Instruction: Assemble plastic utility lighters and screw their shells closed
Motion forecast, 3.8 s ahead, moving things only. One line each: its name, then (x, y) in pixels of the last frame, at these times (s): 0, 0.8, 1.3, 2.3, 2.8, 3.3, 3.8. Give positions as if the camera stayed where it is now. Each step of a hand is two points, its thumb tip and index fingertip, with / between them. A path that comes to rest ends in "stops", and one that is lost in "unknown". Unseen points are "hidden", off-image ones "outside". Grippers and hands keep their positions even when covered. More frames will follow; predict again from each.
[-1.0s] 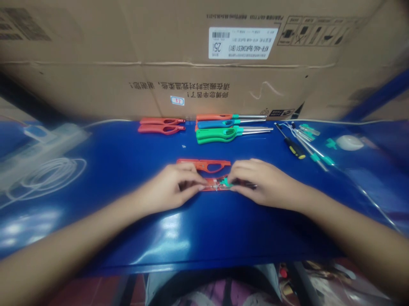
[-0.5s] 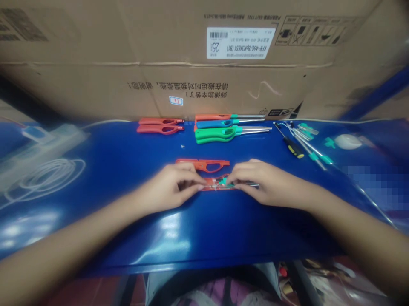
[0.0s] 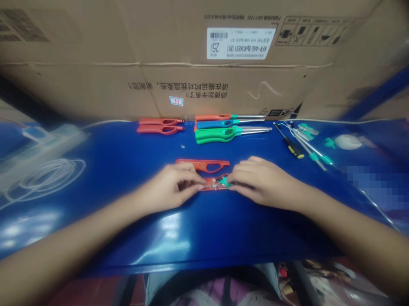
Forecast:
orange lighter shell cover: (204, 165) (204, 165) (204, 165) (226, 153) (216, 172) (214, 180) (215, 181)
left hand: (203, 186)/(209, 185) (203, 186)/(209, 186) (203, 186)/(209, 182) (190, 171)/(200, 160) (197, 182)/(203, 168) (199, 192)/(204, 180) (202, 192)/(209, 180)
right hand: (231, 187)/(230, 186) (230, 186)/(232, 187) (231, 181)/(225, 181) (242, 158)/(244, 163) (235, 162)/(240, 170) (233, 186)/(227, 174) (232, 190)/(225, 175)

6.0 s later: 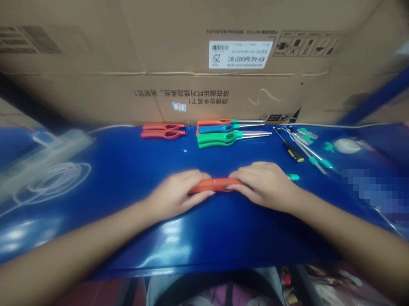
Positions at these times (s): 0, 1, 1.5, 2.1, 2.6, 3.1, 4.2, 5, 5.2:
orange lighter body with metal nozzle: (219, 186) (217, 192) (216, 182) (214, 165) (213, 166) (216, 181) stops
orange lighter shell cover: (217, 184) (214, 191) (210, 182) (205, 166) (204, 168) (209, 181) stops
left hand: (211, 194)/(213, 183) (213, 200)/(221, 189) (208, 191)/(214, 180) (200, 177)/(201, 167) (199, 176)/(198, 169) (206, 188)/(208, 180) (206, 191)/(208, 185) (207, 186)/(204, 186) (206, 190)/(208, 182)
right hand: (230, 185)/(229, 180) (229, 192)/(228, 191) (235, 178)/(238, 179) (250, 164)/(246, 150) (258, 157)/(259, 159) (235, 182)/(235, 177) (242, 180)/(236, 178) (238, 180)/(235, 177) (238, 180)/(234, 177)

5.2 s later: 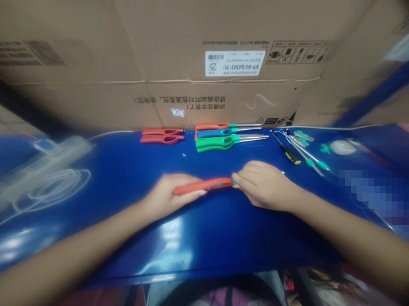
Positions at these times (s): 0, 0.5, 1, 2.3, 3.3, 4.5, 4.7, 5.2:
orange lighter body with metal nozzle: (213, 184) (218, 184) (218, 183) (225, 185) (222, 188) (226, 189) stops
orange lighter shell cover: (206, 184) (213, 184) (213, 183) (220, 185) (218, 188) (223, 190) stops
black and yellow screwdriver: (288, 153) (288, 153) (288, 153) (292, 131) (214, 157) (235, 166) (235, 166) (236, 170)
left hand: (204, 194)/(206, 186) (208, 194)/(212, 181) (204, 193)/(204, 185) (203, 196)/(206, 183) (205, 200)/(205, 186) (207, 196)/(209, 194) (207, 197)/(209, 194) (207, 200)/(210, 199)
right hand: (236, 184)/(233, 181) (239, 182)/(236, 180) (239, 181)/(237, 179) (283, 133)/(284, 123) (219, 153)/(215, 151) (242, 141)/(241, 160) (243, 142)/(241, 160) (239, 150)/(243, 163)

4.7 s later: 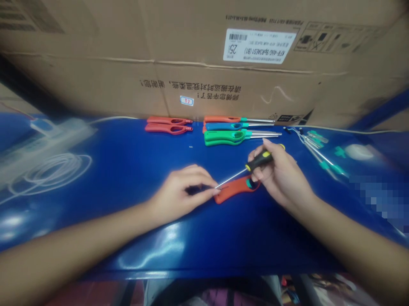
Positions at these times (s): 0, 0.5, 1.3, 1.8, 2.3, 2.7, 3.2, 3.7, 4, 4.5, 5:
orange lighter body with metal nozzle: (239, 187) (238, 187) (237, 186) (236, 187) (226, 191) (230, 190) (230, 190) (231, 192) (248, 189) (258, 182) (258, 181)
orange lighter shell cover: (236, 188) (235, 187) (234, 187) (234, 188) (225, 191) (228, 190) (228, 190) (230, 192) (246, 188) (256, 182) (256, 181)
black and yellow screwdriver: (256, 162) (258, 167) (275, 181) (273, 184) (264, 191) (265, 178) (259, 176) (252, 173) (272, 168) (296, 156) (296, 158)
left hand: (217, 194)/(219, 190) (217, 197)/(220, 196) (217, 200)/(222, 199) (217, 200)/(221, 200) (219, 202)/(221, 201) (221, 206)/(225, 197) (222, 210)/(228, 184) (225, 207)/(232, 193) (238, 202)/(244, 194) (248, 189)/(253, 183) (249, 190)/(253, 182)
right hand: (264, 136)/(257, 157) (259, 145)/(262, 160) (270, 166)/(265, 181) (268, 174)/(262, 184) (251, 211)/(257, 169) (251, 197)/(293, 153) (247, 194)/(267, 155) (240, 186)/(252, 151) (253, 175)/(255, 147) (284, 156)/(268, 133) (282, 157)/(271, 139)

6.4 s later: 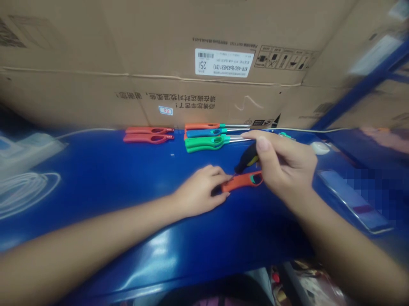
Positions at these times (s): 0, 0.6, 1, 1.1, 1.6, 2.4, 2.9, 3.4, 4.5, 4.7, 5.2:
orange lighter body with metal nozzle: (243, 181) (241, 181) (240, 183) (239, 182) (240, 182) (240, 182) (239, 183) (241, 182) (239, 186) (235, 185) (227, 187)
orange lighter shell cover: (241, 181) (239, 181) (238, 183) (237, 182) (238, 182) (238, 182) (237, 183) (239, 182) (238, 185) (234, 185) (227, 187)
black and yellow screwdriver: (247, 159) (241, 158) (240, 157) (237, 161) (250, 162) (256, 164) (251, 162) (246, 163) (246, 163) (238, 164) (239, 165)
right hand: (252, 146)/(239, 137) (250, 152)/(230, 134) (250, 154)/(229, 133) (244, 159)/(228, 142) (240, 164)/(230, 146) (240, 163)/(233, 155) (241, 162)/(230, 141) (248, 161)/(231, 139) (241, 164)/(229, 150) (243, 168)/(223, 152) (232, 173)/(224, 153)

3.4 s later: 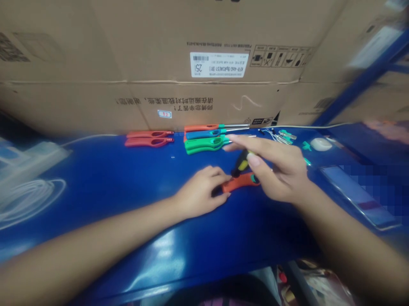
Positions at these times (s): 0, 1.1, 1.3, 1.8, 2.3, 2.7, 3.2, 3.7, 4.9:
orange lighter body with metal nozzle: (242, 182) (240, 186) (236, 185) (228, 187) (226, 179) (205, 163) (200, 129) (206, 125) (204, 125)
orange lighter shell cover: (240, 182) (238, 185) (235, 185) (228, 187) (222, 179) (200, 160) (196, 128) (203, 125) (200, 125)
black and yellow screwdriver: (242, 163) (242, 163) (235, 165) (236, 165) (276, 129) (291, 131) (283, 153) (233, 178) (241, 170)
left hand: (229, 194)/(233, 184) (230, 194)/(234, 185) (231, 193)/(232, 186) (229, 192)/(230, 186) (205, 185)/(208, 179) (186, 159)/(192, 158) (184, 131)/(186, 128) (193, 124)/(195, 121) (164, 133)/(164, 133)
right hand: (245, 161)/(226, 140) (238, 164)/(225, 151) (240, 169)/(219, 153) (229, 173)/(221, 154) (259, 134)/(266, 123) (272, 131)/(285, 125) (260, 150)/(272, 146) (229, 179)/(221, 175) (238, 180)/(230, 175)

